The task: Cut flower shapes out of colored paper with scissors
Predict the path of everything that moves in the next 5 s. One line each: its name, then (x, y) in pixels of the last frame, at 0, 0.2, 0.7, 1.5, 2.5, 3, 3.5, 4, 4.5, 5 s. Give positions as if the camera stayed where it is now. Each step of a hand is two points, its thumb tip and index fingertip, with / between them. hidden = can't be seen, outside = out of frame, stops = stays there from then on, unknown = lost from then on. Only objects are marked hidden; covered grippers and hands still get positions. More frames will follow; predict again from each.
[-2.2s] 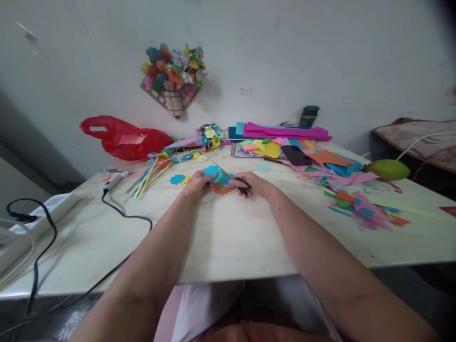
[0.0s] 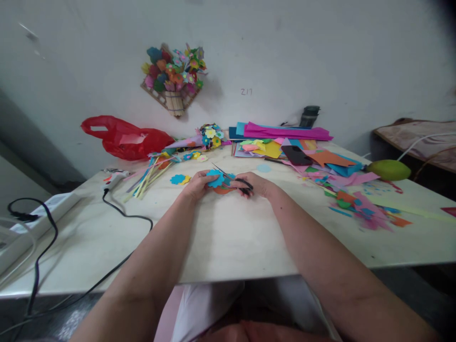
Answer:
black-handled scissors: (234, 181) (234, 181) (234, 181) (234, 181) (234, 182) (234, 182) (234, 181) (235, 178) (234, 178) (237, 172)
blue paper flower: (215, 179) (215, 179) (215, 179) (214, 177) (211, 175) (212, 175) (214, 175) (215, 176) (216, 175) (215, 167)
right hand: (230, 185)/(236, 189) (229, 185)/(235, 189) (229, 185)/(235, 189) (229, 187)/(234, 188) (229, 188)/(232, 189) (229, 188)/(232, 189) (228, 186)/(231, 187) (229, 181)/(236, 186) (230, 182)/(236, 187) (233, 175)/(239, 181)

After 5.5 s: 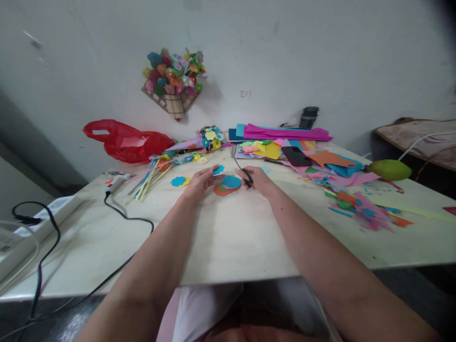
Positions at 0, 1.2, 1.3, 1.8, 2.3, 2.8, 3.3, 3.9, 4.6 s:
black-handled scissors: (243, 171) (251, 167) (251, 167) (252, 168) (249, 171) (248, 172) (247, 172) (243, 170) (242, 174)
blue paper flower: (218, 170) (219, 171) (218, 170) (214, 171) (209, 170) (180, 163) (193, 165) (203, 168) (179, 174)
left hand: (213, 170)/(219, 166) (211, 173)/(215, 173) (211, 173)/(216, 173) (209, 172)/(210, 172) (204, 170)/(206, 170) (180, 161)/(179, 166) (193, 164)/(191, 168) (202, 168)/(200, 172) (176, 172)/(174, 174)

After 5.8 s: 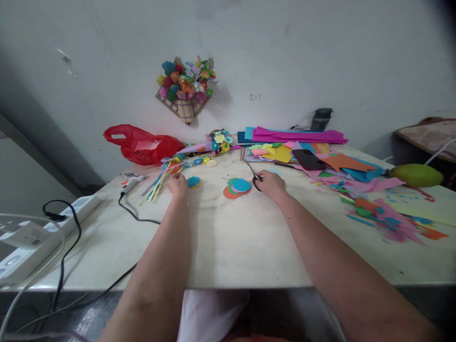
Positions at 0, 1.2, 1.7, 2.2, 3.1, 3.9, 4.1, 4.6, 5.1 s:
blue paper circle: (242, 185) (242, 185) (242, 185) (240, 182) (240, 183) (234, 178) stops
right hand: (253, 180)/(256, 176) (259, 184)/(260, 182) (248, 188)/(249, 183) (246, 189)/(247, 184) (247, 183)/(246, 186) (240, 181)/(239, 182) (246, 178)/(242, 177) (244, 178)/(243, 179) (273, 176)/(273, 174)

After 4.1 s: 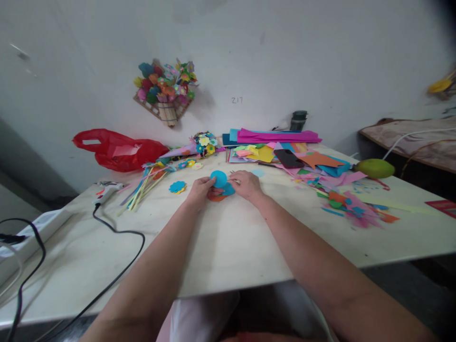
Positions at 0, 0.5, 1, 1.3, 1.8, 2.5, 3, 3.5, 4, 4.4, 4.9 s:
pale blue paper flower template: (258, 173) (258, 173) (258, 173) (258, 173) (258, 173) (256, 175) (255, 176) (256, 172) (236, 173) (226, 181) (224, 182)
right hand: (231, 180)/(228, 179) (229, 180)/(228, 181) (257, 177)/(257, 174) (259, 175)/(258, 176) (255, 176)/(256, 175) (257, 175)/(256, 177) (260, 174)/(266, 172) (261, 174)/(261, 173) (239, 170)/(243, 175) (229, 179)/(231, 183) (227, 181)/(229, 185)

